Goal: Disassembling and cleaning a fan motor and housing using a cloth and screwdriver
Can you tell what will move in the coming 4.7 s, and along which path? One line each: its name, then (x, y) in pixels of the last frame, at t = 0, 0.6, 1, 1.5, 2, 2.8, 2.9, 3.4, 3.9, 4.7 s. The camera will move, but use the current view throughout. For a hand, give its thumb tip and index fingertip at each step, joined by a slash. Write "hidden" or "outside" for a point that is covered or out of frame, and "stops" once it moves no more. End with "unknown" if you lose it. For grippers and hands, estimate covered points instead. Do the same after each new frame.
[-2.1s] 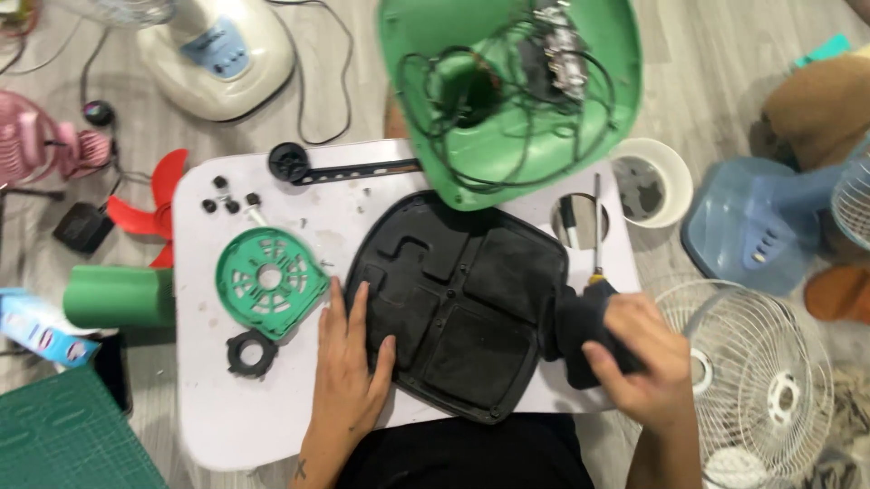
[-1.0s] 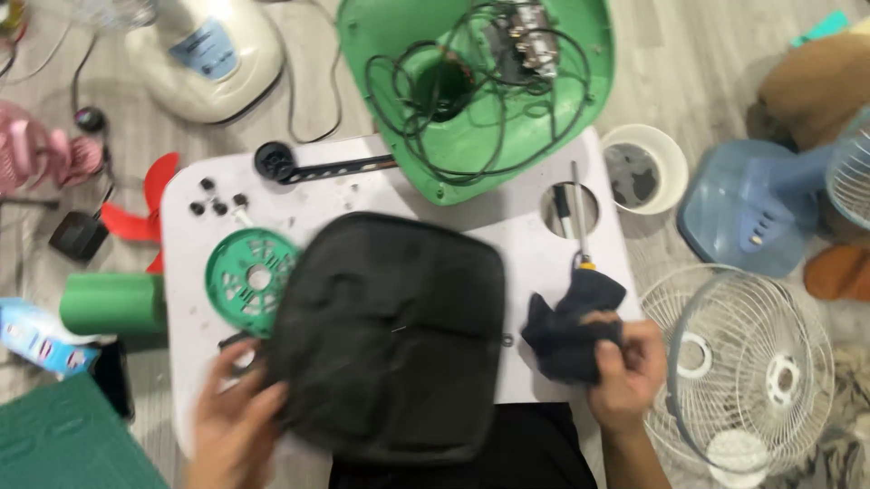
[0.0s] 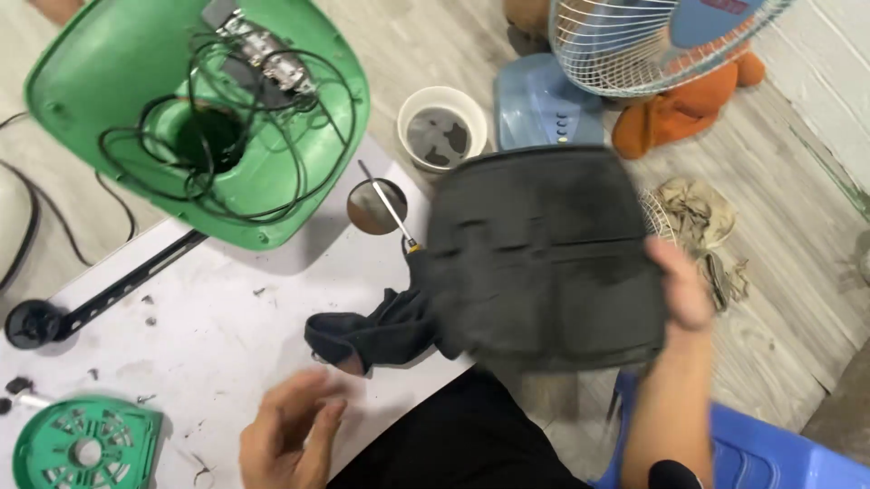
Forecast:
black plastic base cover: (541, 258) (702, 253) (662, 251) stops
green fan stand with motor: (201, 115) (201, 115) (201, 115) (243, 115) (224, 132) (177, 124) (176, 122) (178, 137) (185, 104) (162, 327)
left hand: (340, 410)/(322, 378) (367, 399)/(368, 394) (134, 313)/(85, 276) (164, 170)/(156, 157) (147, 196)/(145, 182) (109, 185)/(106, 170) (105, 183)/(106, 163) (113, 200)/(116, 187) (62, 194)/(30, 166) outside/(40, 279)
right hand: (656, 252)/(640, 241) (736, 303)/(712, 295) (617, 202)/(612, 219) (396, 149)/(406, 113) (386, 158)/(380, 119) (315, 122)/(300, 105) (316, 120)/(303, 114) (323, 150)/(290, 102) (372, 149)/(343, 72) (387, 360)/(335, 285)

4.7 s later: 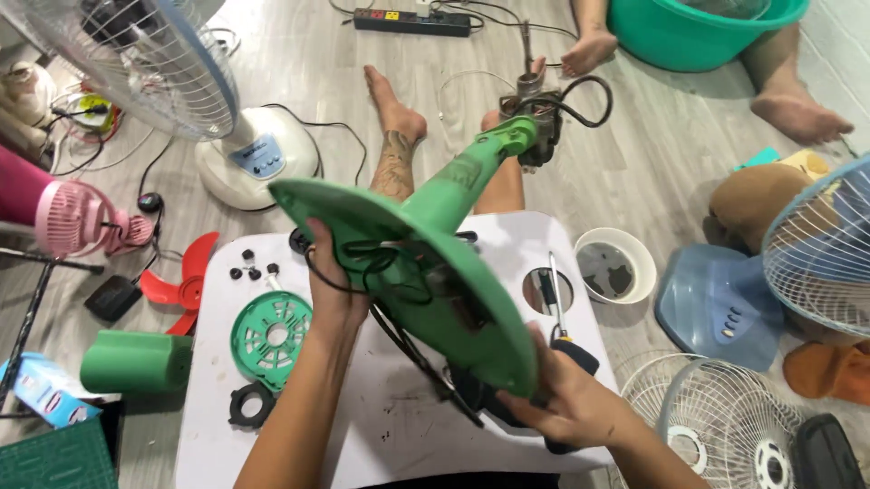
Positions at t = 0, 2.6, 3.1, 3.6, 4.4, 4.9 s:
green fan stand with motor: (421, 278) hidden hidden (694, 329) (494, 305) (440, 297)
black power cord: (401, 306) hidden hidden (362, 171) (337, 172) (337, 172)

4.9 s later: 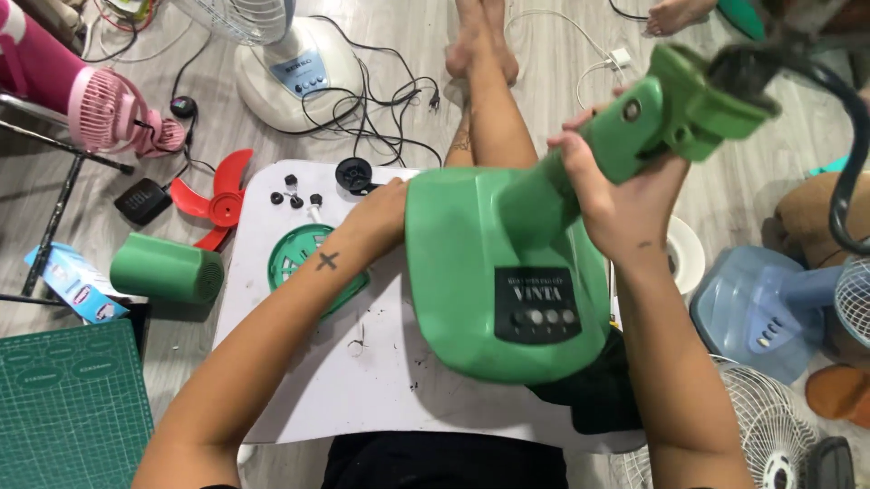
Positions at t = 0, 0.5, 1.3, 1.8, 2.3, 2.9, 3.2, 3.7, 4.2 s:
dark cloth: (591, 394) (591, 394) (603, 380) (506, 408) (514, 408) (513, 405) (473, 398) (387, 205) (451, 211)
green fan stand with motor: (510, 265) (506, 252) (563, 220) (526, 239) (514, 251) stops
left hand: (409, 213)/(409, 209) (387, 213)/(386, 209) (546, 389)/(572, 357) (432, 408)/(454, 403) (453, 398)/(480, 369) (484, 436)/(502, 423) (413, 396)/(430, 381) (319, 167)/(317, 125) (444, 212)/(449, 181)
right hand: (570, 140)/(617, 93) (532, 143)/(546, 133) (613, 93)/(654, 60) (557, 139)/(579, 118) (520, 160)/(551, 137) (549, 232)/(591, 156) (580, 346)/(584, 315) (570, 355)/(573, 328) (565, 354)/(572, 328)

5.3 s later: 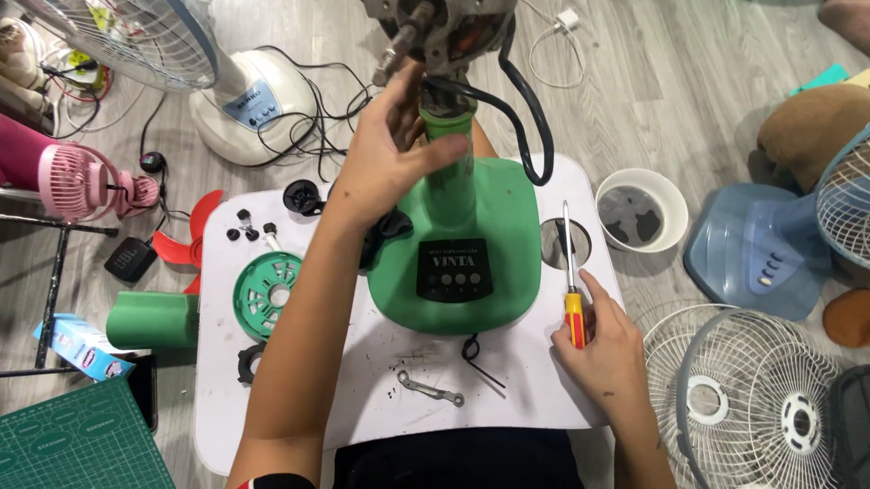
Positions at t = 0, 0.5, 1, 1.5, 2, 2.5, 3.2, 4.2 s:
green fan stand with motor: (455, 239) (454, 236) (447, 240) (474, 250) (476, 250) (498, 252) (500, 269) (488, 267)
red and yellow screwdriver: (572, 288) (569, 288) (564, 287) (589, 280) (602, 277) (619, 277) (621, 240) (630, 304)
left hand: (460, 152)/(434, 65) (460, 145)/(448, 64) (459, 154)/(447, 82) (535, 172)/(484, 84) (504, 144)/(507, 79) (527, 164)/(519, 108) (545, 204)/(513, 149) (501, 219)/(525, 138)
right hand: (567, 330)/(583, 270) (563, 330)/(575, 282) (561, 329)/(574, 279) (590, 311)/(605, 289) (601, 304)/(605, 280) (619, 301)/(620, 282) (622, 266)/(638, 240) (626, 350)/(632, 297)

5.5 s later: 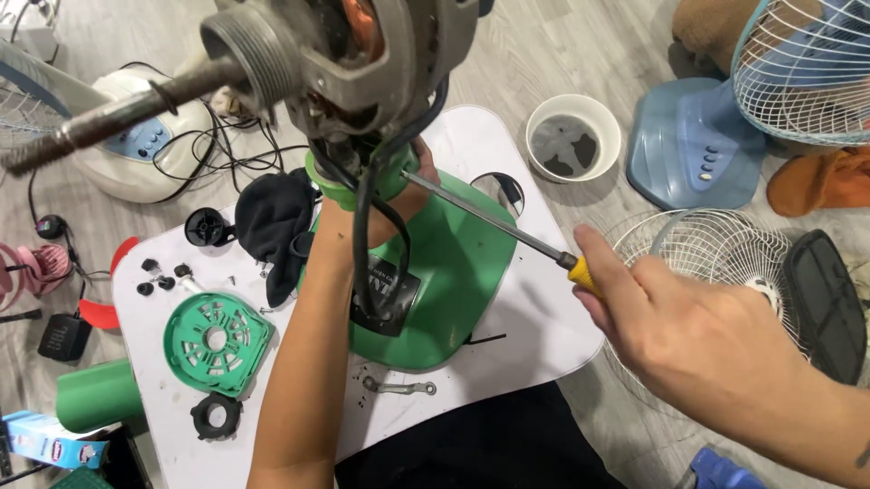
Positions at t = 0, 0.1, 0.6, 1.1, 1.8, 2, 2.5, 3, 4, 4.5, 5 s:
green fan stand with motor: (424, 269) (428, 271) (428, 271) (426, 271) (420, 283) (412, 291) (406, 293) (418, 283) (401, 291) (387, 298) (412, 282)
red and yellow screwdriver: (568, 262) (574, 267) (596, 213) (585, 236) (597, 225) (582, 254) (593, 222) (602, 212) (619, 223) (607, 235) (625, 214)
left hand: (366, 144)/(390, 131) (373, 146)/(395, 133) (409, 154)/(422, 141) (428, 156)/(432, 142) (424, 219)/(439, 118) (375, 233)/(436, 130) (384, 202)/(415, 135) (363, 167)/(391, 113) (382, 205)/(416, 124) (381, 215)/(415, 133) (399, 199)/(409, 122)
right hand: (589, 300)/(588, 222) (597, 307)/(578, 252) (633, 206)/(674, 219) (632, 248)/(602, 189) (643, 265)/(634, 218) (622, 289)/(642, 276) (692, 281)/(769, 264) (677, 254)/(817, 234) (703, 270)/(832, 251) (740, 334)/(812, 282) (682, 267)/(832, 245)

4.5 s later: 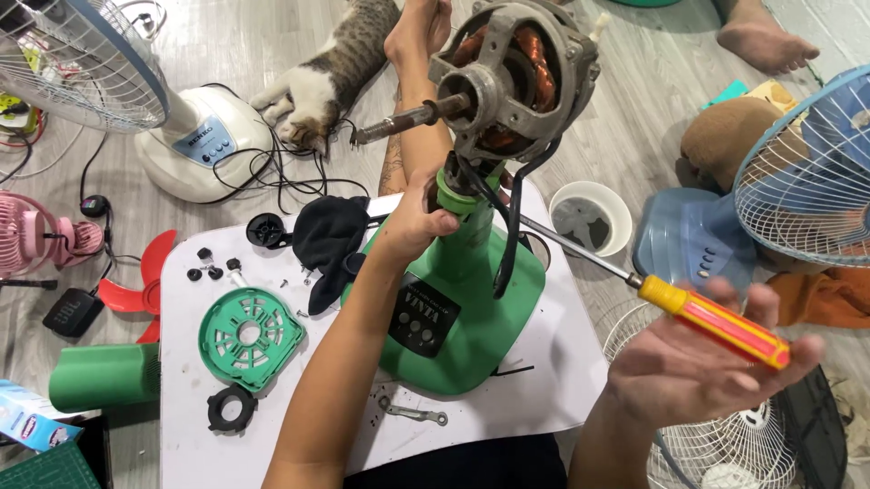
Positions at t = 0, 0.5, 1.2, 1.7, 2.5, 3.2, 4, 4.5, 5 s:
green fan stand with motor: (454, 299) (457, 296) (427, 284) stops
red and yellow screwdriver: (639, 283) (653, 269) (647, 272) (641, 276) (644, 277) (655, 271) (653, 276) stops
left hand: (460, 226)/(491, 168) (461, 221)/(471, 160) (429, 239)/(400, 244) (582, 247)/(584, 221) (583, 236)/(570, 195) (563, 228)/(556, 220) (557, 220)/(553, 226) (557, 229)/(552, 226) (549, 223)/(550, 207)
right hand: (752, 380)/(812, 341) (705, 317)/(821, 319) (735, 332)/(812, 319) (700, 317)/(837, 325) (608, 264)/(629, 252) (616, 261)/(646, 231) (598, 256)/(633, 239) (605, 261)/(635, 226) (603, 257)/(633, 235)

